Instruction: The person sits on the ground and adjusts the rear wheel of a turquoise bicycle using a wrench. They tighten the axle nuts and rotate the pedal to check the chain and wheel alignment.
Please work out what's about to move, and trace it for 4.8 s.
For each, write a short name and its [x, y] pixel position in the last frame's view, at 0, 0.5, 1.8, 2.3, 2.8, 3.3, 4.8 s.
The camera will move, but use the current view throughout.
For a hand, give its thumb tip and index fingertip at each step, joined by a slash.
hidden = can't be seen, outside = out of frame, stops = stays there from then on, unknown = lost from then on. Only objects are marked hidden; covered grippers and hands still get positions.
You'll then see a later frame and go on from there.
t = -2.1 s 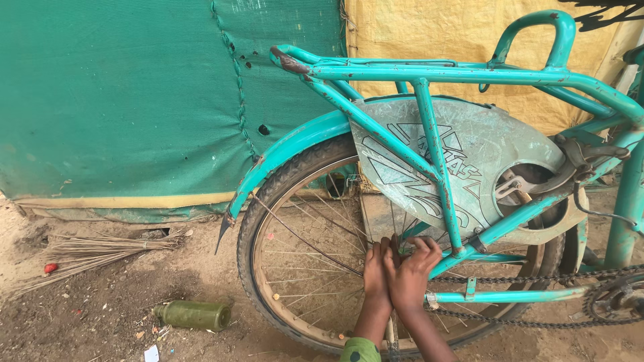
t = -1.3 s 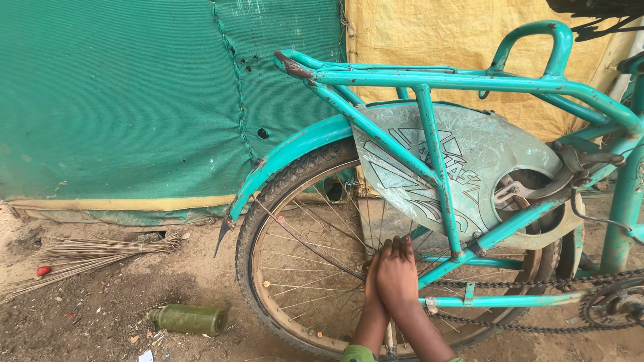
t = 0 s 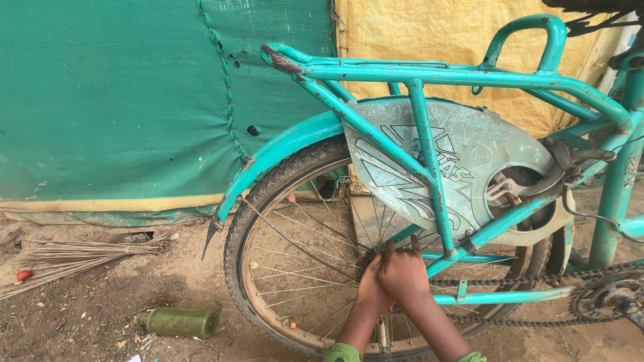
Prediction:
left hand: [397, 275]/[394, 269] [399, 279]/[400, 266] [388, 300]/[388, 282] [389, 297]/[388, 279] [395, 255]/[372, 230] [398, 244]/[392, 235] [389, 238]/[385, 236]
right hand: [384, 255]/[391, 252] [391, 261]/[394, 242] [373, 279]/[395, 292] [374, 263]/[398, 272] [381, 234]/[384, 230] [371, 249]/[374, 239] [362, 252]/[370, 242]

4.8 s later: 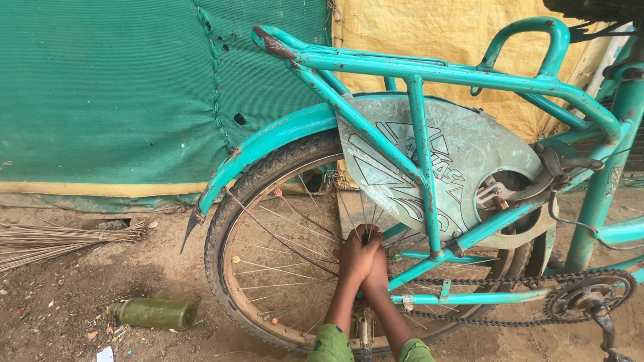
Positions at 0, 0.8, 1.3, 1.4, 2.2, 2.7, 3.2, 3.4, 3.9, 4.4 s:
left hand: [379, 234]/[375, 232] [379, 236]/[374, 231] [381, 237]/[375, 232] [380, 237]/[374, 232] [381, 237]/[375, 232] [382, 237]/[374, 231] [381, 236]/[376, 232] [381, 236]/[372, 231] [354, 279]/[345, 278] [339, 313]/[331, 308]
right hand: [351, 248]/[359, 238] [348, 254]/[356, 249] [347, 255]/[355, 256] [349, 256]/[355, 257] [351, 257]/[357, 258] [352, 258]/[357, 260] [353, 257]/[358, 259] [359, 252]/[360, 252] [364, 248]/[366, 237] [366, 251]/[364, 237]

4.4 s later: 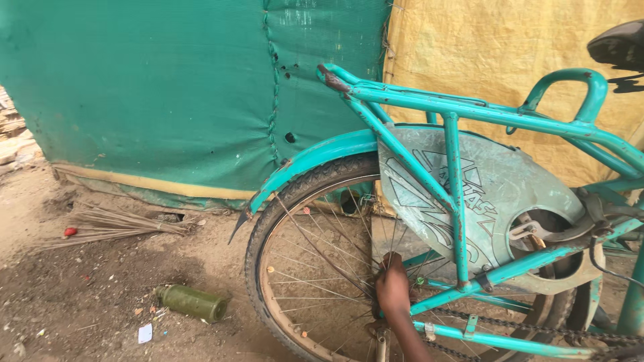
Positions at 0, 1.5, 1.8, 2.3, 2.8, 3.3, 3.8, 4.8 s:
small metal wrench: hidden [277, 278] [276, 175] [295, 164] [296, 161] [280, 159] [288, 164] [280, 165]
left hand: [353, 331]/[347, 326] [254, 319]/[259, 291] [256, 202]/[262, 179] [278, 180]/[280, 174] [279, 173]/[276, 165] [256, 181]/[265, 159] [268, 187]/[274, 164] [295, 253]/[300, 254]

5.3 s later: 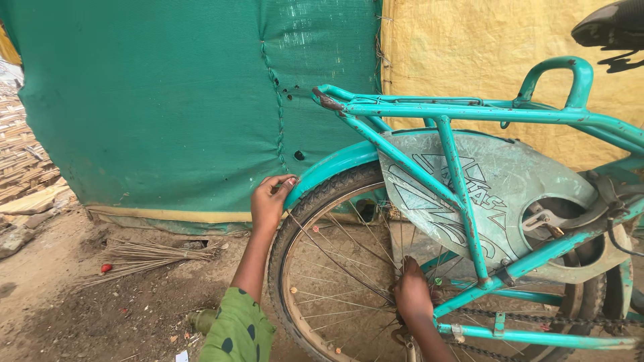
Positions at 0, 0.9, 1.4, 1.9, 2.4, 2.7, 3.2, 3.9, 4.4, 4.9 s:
left hand: [291, 181]/[293, 178] [296, 169]/[282, 177] [292, 166]/[280, 180] [257, 165]/[264, 164] [214, 161]/[209, 179] [203, 182]/[205, 175] [216, 174]/[219, 167] [235, 182]/[237, 167] [259, 201]/[252, 170] [272, 197]/[276, 162]
right hand: [404, 280]/[406, 263] [401, 284]/[405, 266] [401, 281]/[406, 266] [387, 276]/[391, 260] [373, 265]/[379, 237] [377, 257]/[379, 231] [376, 265]/[380, 238] [372, 275]/[380, 249] [375, 274]/[383, 248] [377, 280]/[379, 266]

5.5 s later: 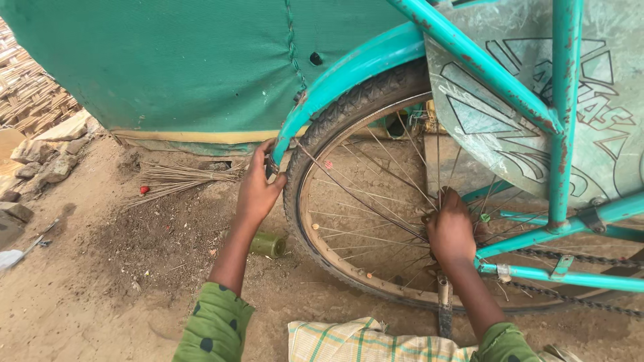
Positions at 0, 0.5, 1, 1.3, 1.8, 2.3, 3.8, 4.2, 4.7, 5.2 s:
pink spoke bead: [328, 165] [328, 165] [328, 165] [328, 165] [328, 165] [328, 165] [330, 179] [367, 194] [360, 201] [354, 205]
left hand: [286, 178]/[271, 140] [287, 180]/[277, 147] [314, 190]/[268, 156] [322, 180]/[263, 154] [314, 174]/[265, 155] [315, 177]/[263, 156] [330, 213]/[320, 189] [337, 235]/[342, 222] [366, 205]/[366, 199] [365, 225]/[356, 204]
right hand: [440, 216]/[448, 199] [446, 211]/[452, 197] [446, 204]/[452, 192] [443, 202]/[445, 189] [440, 200]/[446, 189] [441, 204]/[447, 191] [435, 238]/[445, 205] [439, 238]/[448, 205] [435, 242]/[442, 208] [433, 243]/[443, 207]

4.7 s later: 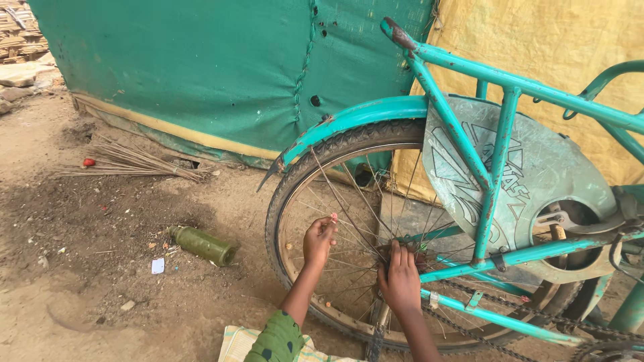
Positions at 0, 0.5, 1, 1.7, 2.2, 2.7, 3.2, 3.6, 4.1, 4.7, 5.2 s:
bicycle chain: [523, 308] [523, 308] [523, 308] [523, 308] [523, 308] [534, 315] [537, 316] [529, 313] [519, 309] stops
left hand: [333, 222]/[333, 218] [330, 238]/[326, 218] [396, 262]/[400, 239] [398, 252]/[384, 254] [392, 251]/[381, 256] [392, 252]/[381, 257] [393, 253]/[382, 254] [393, 249]/[384, 248] stops
right hand: [382, 266]/[396, 241] [381, 266]/[397, 240] [374, 274]/[386, 250] [447, 301]/[452, 287] [481, 292]/[489, 286] [461, 318]/[484, 296] [488, 319]/[499, 301] [499, 323]/[510, 300] [513, 323]/[528, 302] [533, 328]/[546, 306] [547, 334]/[567, 310]

